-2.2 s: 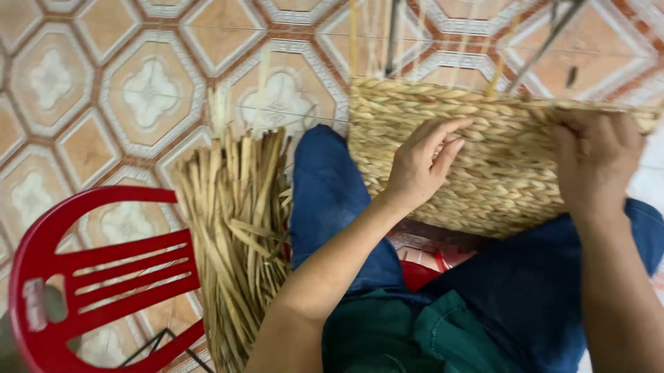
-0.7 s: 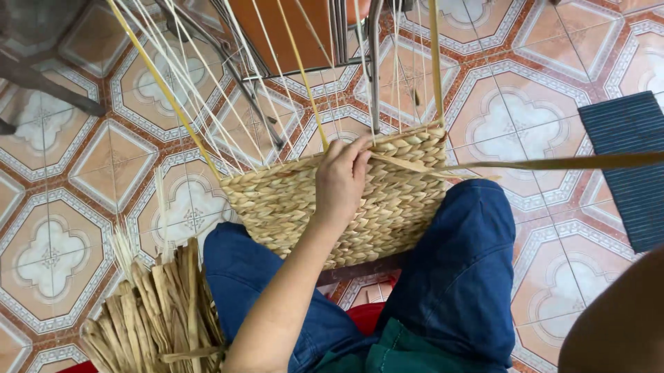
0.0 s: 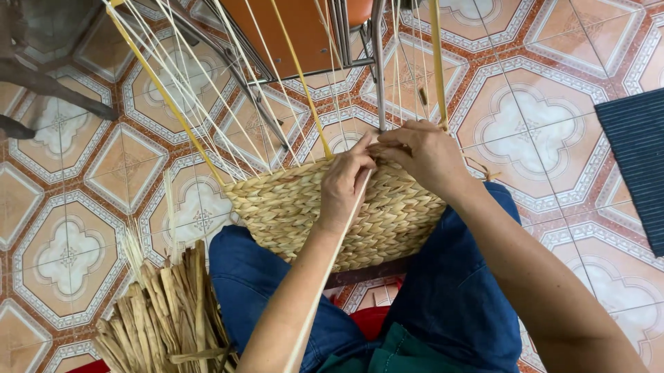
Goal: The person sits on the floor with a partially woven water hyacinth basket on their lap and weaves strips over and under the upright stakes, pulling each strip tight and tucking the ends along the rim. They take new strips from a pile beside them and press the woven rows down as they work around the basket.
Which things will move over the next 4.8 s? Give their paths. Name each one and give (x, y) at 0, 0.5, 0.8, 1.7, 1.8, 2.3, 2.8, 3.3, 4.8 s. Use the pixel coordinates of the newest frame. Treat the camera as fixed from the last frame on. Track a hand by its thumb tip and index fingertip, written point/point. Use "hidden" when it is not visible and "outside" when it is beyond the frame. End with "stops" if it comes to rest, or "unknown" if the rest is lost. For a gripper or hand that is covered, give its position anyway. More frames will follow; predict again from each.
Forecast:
long dried water hyacinth strip: (337, 249) (405, 154) (436, 154) (461, 126) (477, 142) (491, 151) (412, 154) (417, 146) (462, 98)
left hand: (375, 165)/(369, 163) (372, 149)/(365, 146) (384, 154)/(388, 145) (387, 143)/(382, 144) (387, 149)/(383, 148) (391, 148)/(398, 140) (386, 153)/(379, 141) (412, 160)/(403, 145) (406, 137)/(403, 133)
right hand: (386, 152)/(385, 140) (395, 180)/(401, 166) (414, 144)/(411, 137) (443, 136)/(418, 138) (438, 139)/(414, 136) (423, 148)/(424, 135) (411, 166)/(425, 145) (429, 146)/(426, 135) (438, 135)/(433, 132)

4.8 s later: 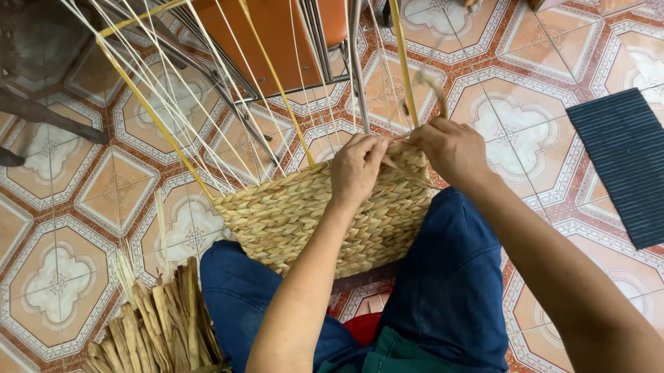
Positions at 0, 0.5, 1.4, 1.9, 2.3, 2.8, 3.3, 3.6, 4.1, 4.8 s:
long dried water hyacinth strip: (436, 109) (438, 156) (468, 122) (433, 148) (430, 150) (429, 143) (444, 82) (449, 135) (441, 150) (451, 145)
left hand: (387, 147)/(384, 144) (385, 159)/(375, 139) (395, 153)/(391, 141) (409, 155)/(411, 146) (390, 151)/(389, 146) (407, 154)/(406, 146) (400, 147)/(395, 143) (408, 139)/(400, 140) (419, 147)/(419, 140) (406, 149)/(396, 127)
right hand: (416, 144)/(411, 142) (416, 182)/(421, 172) (430, 133)/(424, 132) (435, 157)/(435, 143) (444, 154)/(444, 146) (444, 141)/(442, 134) (412, 129)/(408, 119) (452, 143)/(435, 143) (438, 150)/(438, 146) (464, 162)/(464, 156)

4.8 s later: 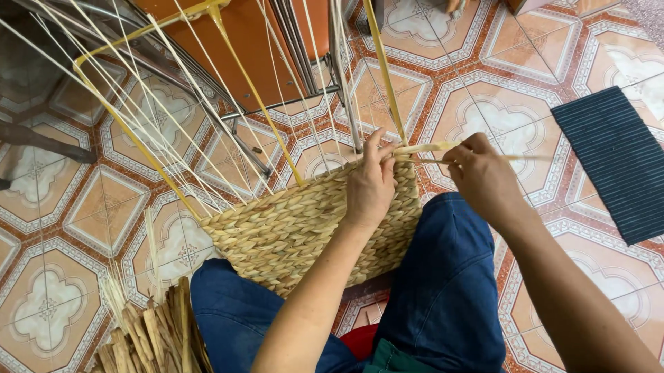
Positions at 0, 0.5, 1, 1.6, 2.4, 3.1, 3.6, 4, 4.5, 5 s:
long dried water hyacinth strip: (436, 148) (451, 150) (435, 159) (419, 150) (452, 116) (400, 133) (379, 124) (381, 110) (394, 172) (399, 182)
left hand: (391, 155)/(380, 133) (413, 170)/(406, 160) (408, 175)/(408, 167) (402, 169)/(397, 159) (400, 160)/(395, 142) (401, 127)/(403, 133) (400, 137)/(393, 130) (396, 131)/(391, 133) (390, 196)/(391, 196) (393, 145)/(393, 130)
right hand: (450, 164)/(450, 158) (475, 140)/(471, 134) (449, 152)/(446, 143) (398, 159)/(382, 149) (501, 82)/(503, 87) (427, 155)/(423, 148) (407, 137)/(402, 134) (418, 155)/(400, 142) (415, 152)/(405, 132) (406, 137)/(406, 135)

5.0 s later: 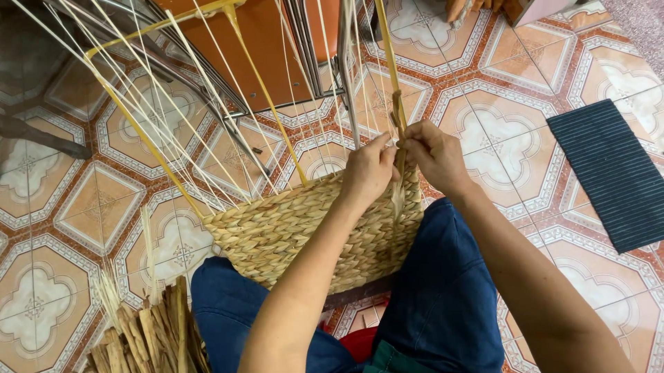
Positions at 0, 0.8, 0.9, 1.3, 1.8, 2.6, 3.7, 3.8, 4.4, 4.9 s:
long dried water hyacinth strip: (398, 186) (403, 186) (402, 188) (394, 188) (401, 183) (399, 182) (398, 190) (399, 190) (386, 161) (353, 154)
dried water hyacinth strip: hidden hidden hidden hidden hidden (154, 326) (334, 164) (332, 164) (329, 166) (348, 169)
left hand: (394, 150)/(394, 135) (349, 182)/(351, 183) (334, 192)/(338, 189) (263, 240)/(268, 236) (179, 343)/(166, 342) (147, 323)/(146, 308) (389, 148)/(383, 149) (392, 150)/(386, 150) (387, 185)/(379, 150) (346, 156)/(335, 151)
right hand: (407, 142)/(407, 140) (410, 139)/(408, 132) (429, 138)/(424, 135) (392, 192)/(377, 195) (411, 177)/(396, 184) (404, 178)/(391, 179) (409, 154)/(410, 150) (409, 158)/(411, 154) (401, 134)/(402, 128) (382, 156)/(380, 145)

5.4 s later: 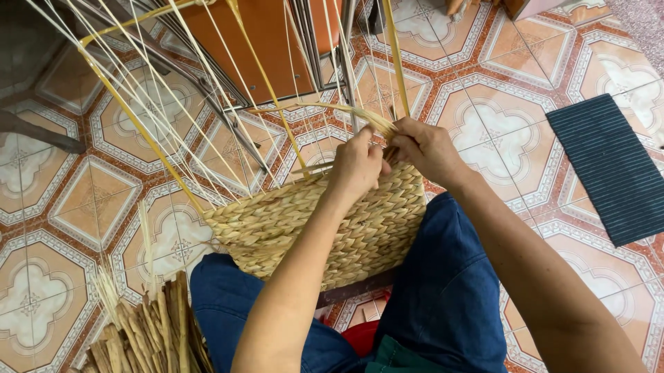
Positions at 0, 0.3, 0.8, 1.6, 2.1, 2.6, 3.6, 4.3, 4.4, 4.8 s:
long dried water hyacinth strip: (348, 110) (341, 117) (383, 116) hidden hidden hidden hidden hidden hidden hidden
dried water hyacinth strip: (322, 167) (315, 178) (306, 181) (291, 184) (258, 142) (271, 59) (304, 101) (349, 167) (347, 168) (352, 99)
left hand: (379, 143)/(377, 126) (377, 122)/(378, 124) (384, 150)/(366, 131) (378, 177)/(373, 149) (368, 158)/(358, 161) (375, 143)/(372, 132) (362, 172)/(348, 169) (347, 177)/(346, 167) (346, 164)/(337, 154) (359, 149)/(364, 137)
right hand: (398, 139)/(397, 137) (397, 137)/(396, 136) (393, 146)/(384, 138) (409, 119)/(405, 118) (376, 151)/(374, 141) (384, 143)/(383, 140) (374, 146)/(379, 142) (371, 164)/(365, 151) (368, 164)/(365, 155) (374, 150)/(375, 144)

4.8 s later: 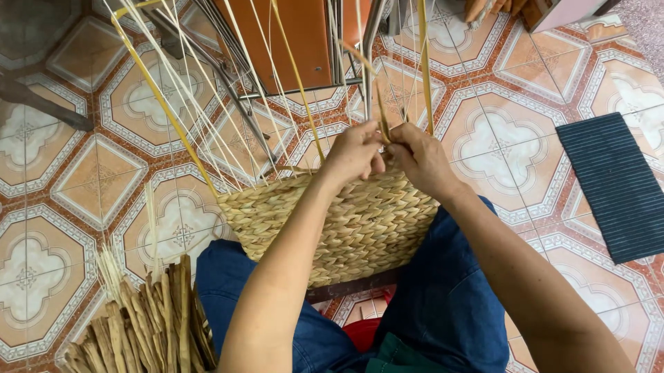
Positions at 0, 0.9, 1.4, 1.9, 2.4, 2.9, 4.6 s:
partly woven water hyacinth basket: (330, 210) (334, 211) (332, 209) (332, 207) (329, 210) (336, 203) (368, 195)
dried water hyacinth strip: (377, 93) (370, 137) (349, 162) (313, 154) (328, 161) stops
left hand: (376, 145)/(381, 134) (381, 155)/(372, 142) (334, 162)/(327, 164) (370, 165)/(365, 160) (212, 261)/(209, 248) (194, 321)/(192, 315) (156, 302)/(153, 302)
right hand: (392, 147)/(393, 140) (388, 149)/(386, 140) (380, 144)/(386, 139) (388, 146)/(388, 130) (420, 136)/(411, 130) (420, 155)/(413, 152) (431, 157)/(425, 156)

